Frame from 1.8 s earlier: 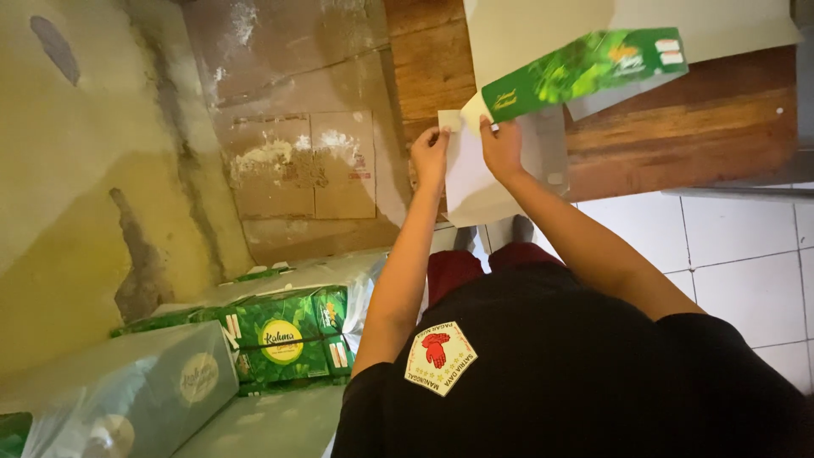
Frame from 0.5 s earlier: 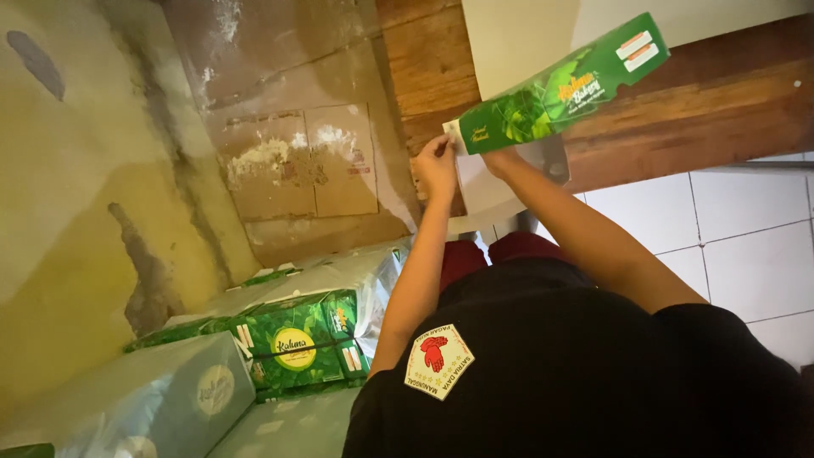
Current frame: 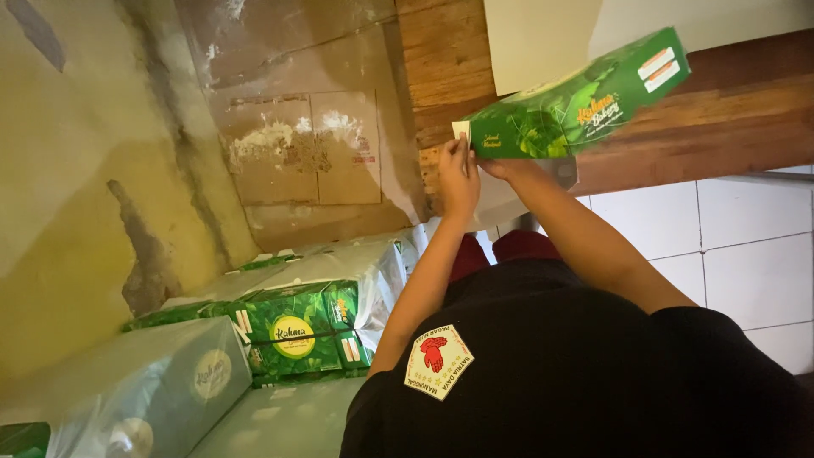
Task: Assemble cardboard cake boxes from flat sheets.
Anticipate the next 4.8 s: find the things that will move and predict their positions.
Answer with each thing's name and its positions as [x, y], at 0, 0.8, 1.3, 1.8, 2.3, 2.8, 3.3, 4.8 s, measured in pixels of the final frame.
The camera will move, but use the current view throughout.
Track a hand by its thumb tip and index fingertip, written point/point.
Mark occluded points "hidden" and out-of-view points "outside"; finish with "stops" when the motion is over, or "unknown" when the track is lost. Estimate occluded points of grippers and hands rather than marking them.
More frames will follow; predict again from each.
green cardboard cake box: [549, 125] [520, 137] [512, 157] [524, 140] [516, 137] [515, 130] [513, 134] [510, 177]
left hand: [473, 151]/[466, 131] [456, 201]/[439, 195] [464, 209]/[460, 210] [481, 209]/[477, 207] [478, 208]/[474, 210] [483, 203]/[480, 204] [479, 209]/[475, 206] [439, 180]/[442, 150]
right hand: [472, 138]/[471, 134] [486, 222]/[492, 206] [498, 223]/[502, 225] [500, 210]/[499, 213] [498, 212]/[497, 214] [494, 218]/[487, 207] [480, 211]/[477, 203] [584, 145]/[570, 121]

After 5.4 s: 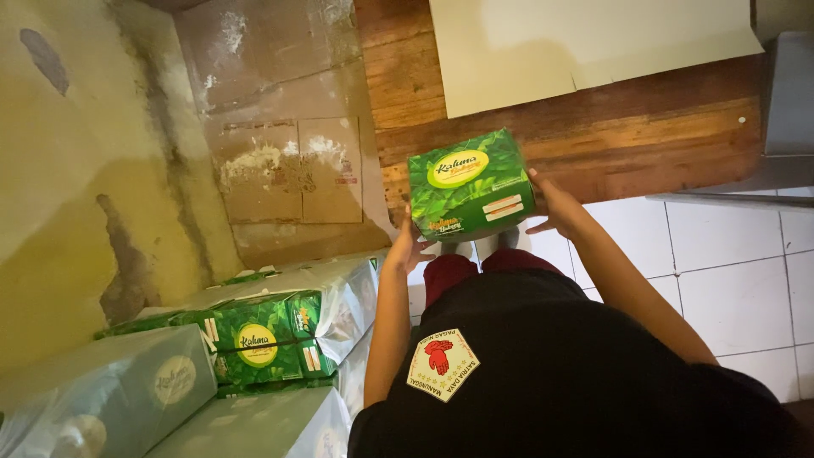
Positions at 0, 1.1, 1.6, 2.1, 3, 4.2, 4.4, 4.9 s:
green cardboard cake box: [468, 184] [471, 187] [470, 191] [464, 196] [459, 180] [483, 179] [523, 104] [564, 5]
left hand: [407, 198]/[418, 212] [443, 223]/[428, 221] [448, 228]/[436, 225] [448, 227]/[420, 216] [433, 178]/[397, 153] [459, 160]/[434, 163] [472, 88]/[454, 102] [516, 7]/[495, 31]
right hand: [527, 165]/[531, 177] [515, 187]/[529, 177] [521, 189]/[522, 183] [509, 195]/[514, 180] [475, 164]/[488, 114] [519, 199]/[532, 193] [571, 106]/[581, 90] [621, 9]/[630, 40]

